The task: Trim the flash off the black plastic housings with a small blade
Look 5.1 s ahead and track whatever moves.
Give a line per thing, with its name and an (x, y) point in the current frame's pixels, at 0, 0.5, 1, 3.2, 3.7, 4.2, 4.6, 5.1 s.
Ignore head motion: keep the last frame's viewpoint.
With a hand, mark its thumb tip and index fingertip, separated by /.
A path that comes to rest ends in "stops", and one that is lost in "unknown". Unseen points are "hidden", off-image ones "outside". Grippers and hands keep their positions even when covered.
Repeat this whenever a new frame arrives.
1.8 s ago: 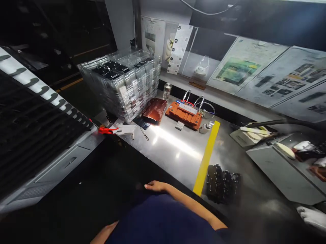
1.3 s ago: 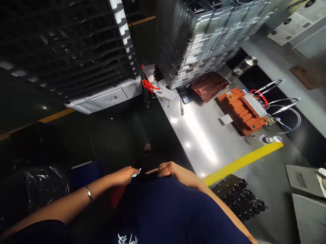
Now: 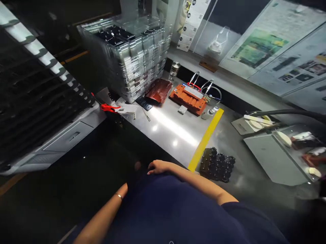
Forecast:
small metal trimming knife: (134, 116) (134, 116) (134, 116) (134, 116) (150, 124) (211, 162) (192, 136) (174, 124)
black plastic housing: (208, 163) (208, 163) (208, 163) (208, 163) (208, 163) (208, 156) (175, 123) (171, 117)
right hand: (147, 175)/(147, 170) (143, 165)/(144, 164) (142, 128)/(143, 126) (111, 112)/(111, 115) (149, 122)/(151, 123) (205, 161)/(206, 161) (187, 138)/(188, 138) (170, 121)/(171, 122)

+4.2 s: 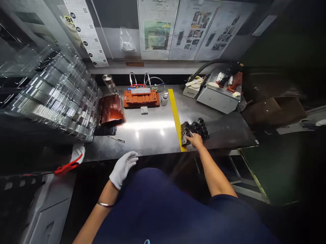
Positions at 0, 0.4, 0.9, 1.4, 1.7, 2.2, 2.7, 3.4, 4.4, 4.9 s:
small metal trimming knife: (191, 134) (166, 126) (146, 128) (151, 150) (152, 140) (157, 144) (159, 144) (162, 152) stops
black plastic housing: (185, 134) (145, 129) (138, 127) (122, 159) (129, 158) (131, 166) (134, 170) (135, 175) stops
left hand: (132, 153)/(133, 153) (152, 151)/(149, 146) (142, 169)/(140, 165) unknown
right hand: (187, 138)/(188, 137) (164, 132)/(165, 131) (141, 129)/(142, 129) (141, 156)/(147, 158) (148, 140)/(146, 145) (142, 144)/(149, 147) (142, 147)/(149, 148) (147, 161)/(156, 161) stops

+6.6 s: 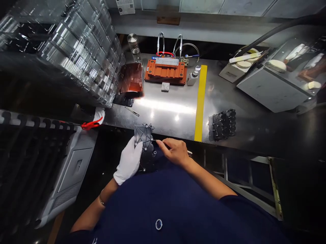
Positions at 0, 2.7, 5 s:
small metal trimming knife: (171, 146) (152, 142) (136, 148)
black plastic housing: (145, 147) hidden (92, 140)
right hand: (158, 141)/(163, 150) (145, 144)/(146, 141) (131, 147)/(130, 145)

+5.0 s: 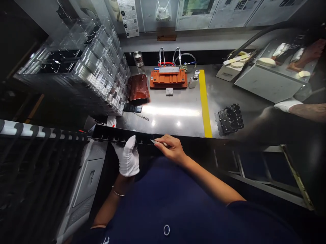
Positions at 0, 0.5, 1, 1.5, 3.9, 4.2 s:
small metal trimming knife: (160, 144) (160, 151) (160, 137) (171, 126) (171, 135) (170, 145)
black plastic housing: (122, 138) (134, 140) (144, 141) (138, 154) (146, 151) (148, 148)
right hand: (155, 142)/(153, 141) (156, 152)/(153, 152) (155, 138)/(154, 138) (165, 127)/(165, 129) (168, 136)/(164, 141) (160, 152)/(165, 146)

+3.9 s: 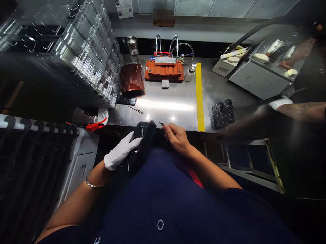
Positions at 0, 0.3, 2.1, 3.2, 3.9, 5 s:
small metal trimming knife: (166, 128) (165, 138) (168, 146) (162, 135) (155, 136) (160, 133)
black plastic housing: (140, 144) (143, 141) (145, 156) (137, 152) (139, 141) (141, 140)
left hand: (144, 140)/(140, 131) (144, 151)/(133, 132) (140, 162)/(140, 150) (137, 149)/(140, 143) (137, 141)/(133, 129) (138, 136)/(142, 133)
right hand: (163, 128)/(159, 134) (155, 145)/(160, 139) (160, 152)/(174, 152) (147, 157)/(158, 144) (145, 143)/(154, 142) (155, 134)/(154, 134)

